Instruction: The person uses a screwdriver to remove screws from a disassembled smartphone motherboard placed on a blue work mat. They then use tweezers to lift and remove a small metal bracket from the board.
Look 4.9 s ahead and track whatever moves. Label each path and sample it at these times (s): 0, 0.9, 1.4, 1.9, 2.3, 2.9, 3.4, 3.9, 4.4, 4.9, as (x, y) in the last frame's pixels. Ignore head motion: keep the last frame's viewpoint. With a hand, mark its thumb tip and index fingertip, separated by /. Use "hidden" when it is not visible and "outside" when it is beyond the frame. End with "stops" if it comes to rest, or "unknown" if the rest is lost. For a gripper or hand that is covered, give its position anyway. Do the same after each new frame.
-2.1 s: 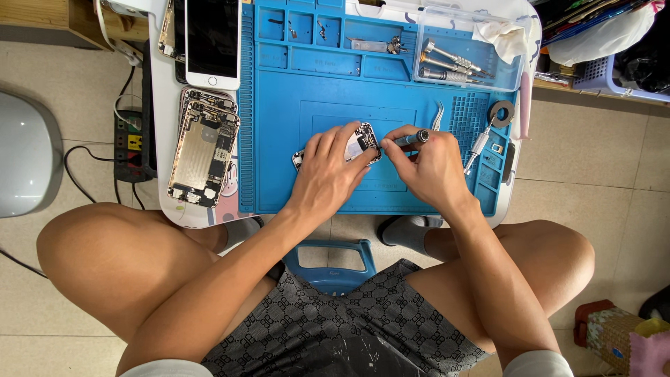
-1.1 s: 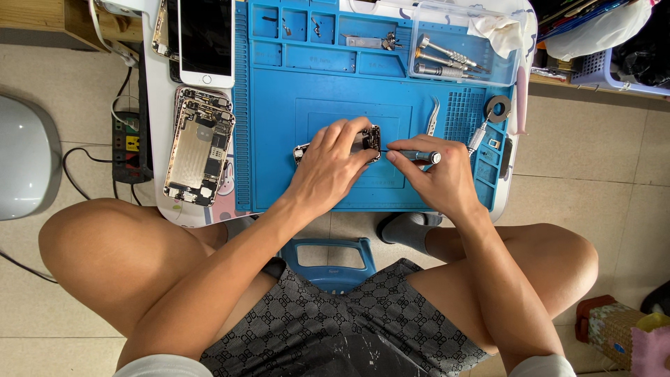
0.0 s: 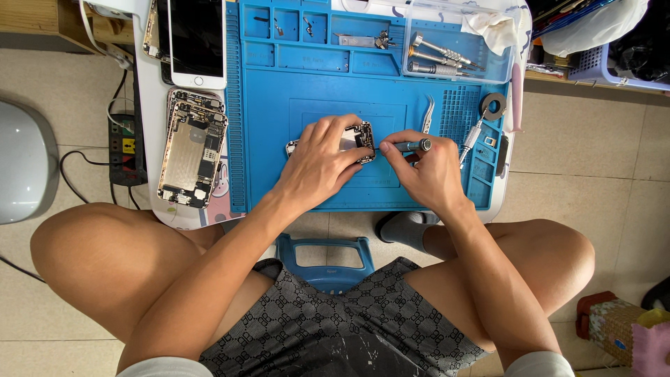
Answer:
blue precision screwdriver: (406, 146) (405, 149) (407, 147) (407, 147) (409, 144) (408, 143) (407, 144) (412, 137) (402, 117) (401, 111)
right hand: (388, 144)/(386, 147) (387, 145)/(383, 146) (388, 145)/(385, 147) (387, 144)/(384, 147) (390, 143)/(387, 146) (389, 143)/(386, 147) (389, 144)/(386, 147) (392, 134)/(387, 141) (383, 111)/(382, 113) (383, 106)/(380, 109)

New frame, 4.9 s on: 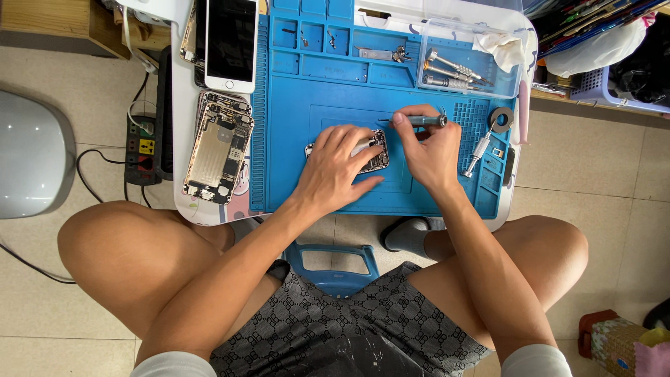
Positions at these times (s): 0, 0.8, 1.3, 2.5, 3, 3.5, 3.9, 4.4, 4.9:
blue precision screwdriver: (417, 120) (417, 135) (425, 138) (426, 141) (420, 149) stops
left hand: (381, 174)/(379, 152) (369, 149)/(376, 145) (372, 148)/(378, 146) (373, 170)/(375, 156) stops
right hand: (400, 115)/(397, 117) (409, 128)/(399, 138) (406, 132)/(400, 140) (408, 138)/(408, 145) (400, 146)/(401, 153) stops

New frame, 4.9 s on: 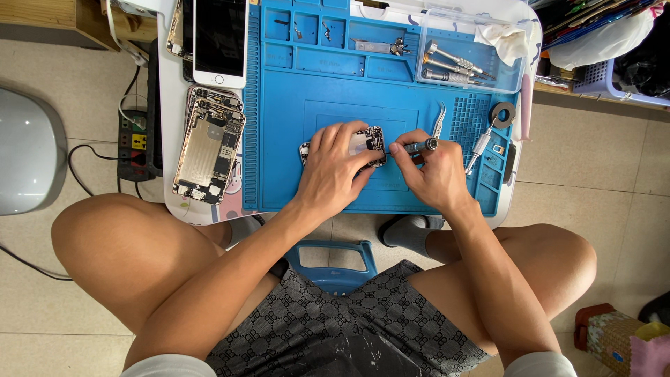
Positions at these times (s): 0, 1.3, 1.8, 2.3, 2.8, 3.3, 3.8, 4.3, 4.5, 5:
blue precision screwdriver: (415, 148) (412, 148) (417, 142) (432, 140) (468, 126) (447, 144) (437, 148) (427, 144) (431, 142) (437, 135)
left hand: (370, 167)/(377, 157) (371, 168)/(374, 160) (371, 169)/(374, 160) (365, 177)/(371, 170) (370, 181)/(376, 173) (373, 172)/(388, 148) (390, 165)/(394, 154) (387, 155)/(389, 147) stops
right hand: (396, 144)/(398, 151) (392, 145)/(396, 149) (397, 140)/(402, 146) (414, 136)/(413, 146) (446, 121)/(440, 130) (429, 141)/(422, 142) (415, 145)/(408, 147) (406, 141)/(403, 143) (410, 139)/(405, 141) (423, 131)/(415, 134)

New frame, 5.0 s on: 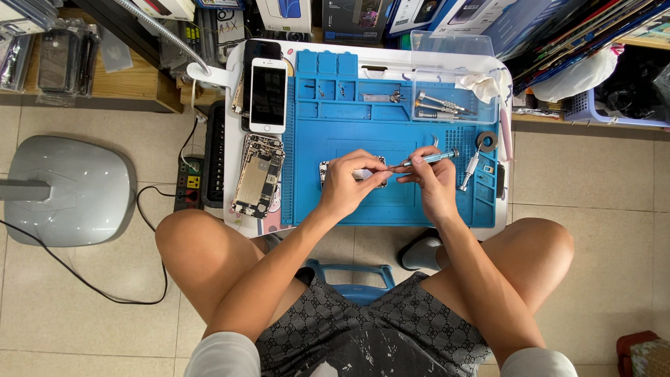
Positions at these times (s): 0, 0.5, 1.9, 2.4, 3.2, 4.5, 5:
blue precision screwdriver: (426, 159) (427, 164) (424, 166) (425, 164) (418, 174) (412, 179) (417, 172)
left hand: (387, 174)/(389, 170) (384, 173)/(384, 172) (382, 171)/(385, 171) (385, 171)/(384, 168) (369, 190)/(376, 183) stops
right hand: (414, 156)/(410, 159) (413, 160)/(405, 165) (405, 163)/(402, 169) (407, 161)/(404, 167) (400, 171)/(401, 174) (393, 175)/(395, 177) (401, 169)/(401, 173)

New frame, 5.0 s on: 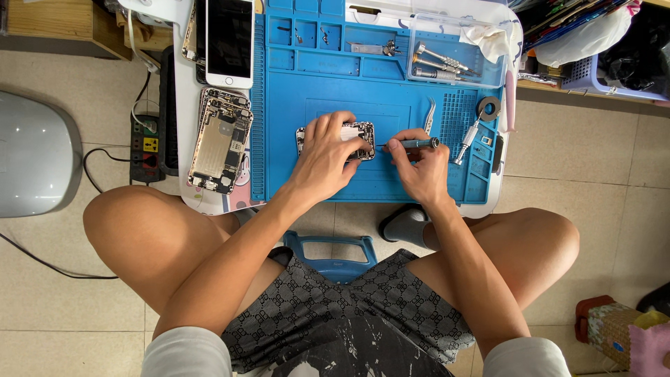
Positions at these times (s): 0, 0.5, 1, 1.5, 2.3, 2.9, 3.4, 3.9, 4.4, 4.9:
left hand: (356, 161)/(365, 153) (370, 151)/(364, 151) (366, 150)/(366, 151) (365, 147)/(366, 150) (369, 148)/(365, 154) (372, 151)/(367, 154) (371, 150)/(365, 155) (368, 144)/(361, 152) stops

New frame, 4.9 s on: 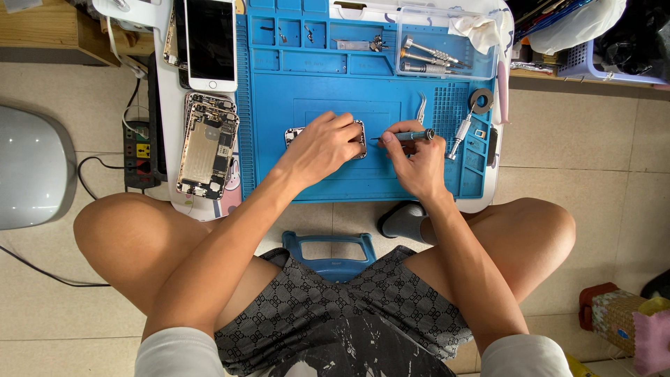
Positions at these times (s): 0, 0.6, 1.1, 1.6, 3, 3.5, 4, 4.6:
left hand: (359, 142)/(349, 153) (356, 143)/(349, 151) (358, 145)/(355, 147) (359, 155)/(354, 153) (357, 159)/(358, 151) (354, 158)/(360, 152) stops

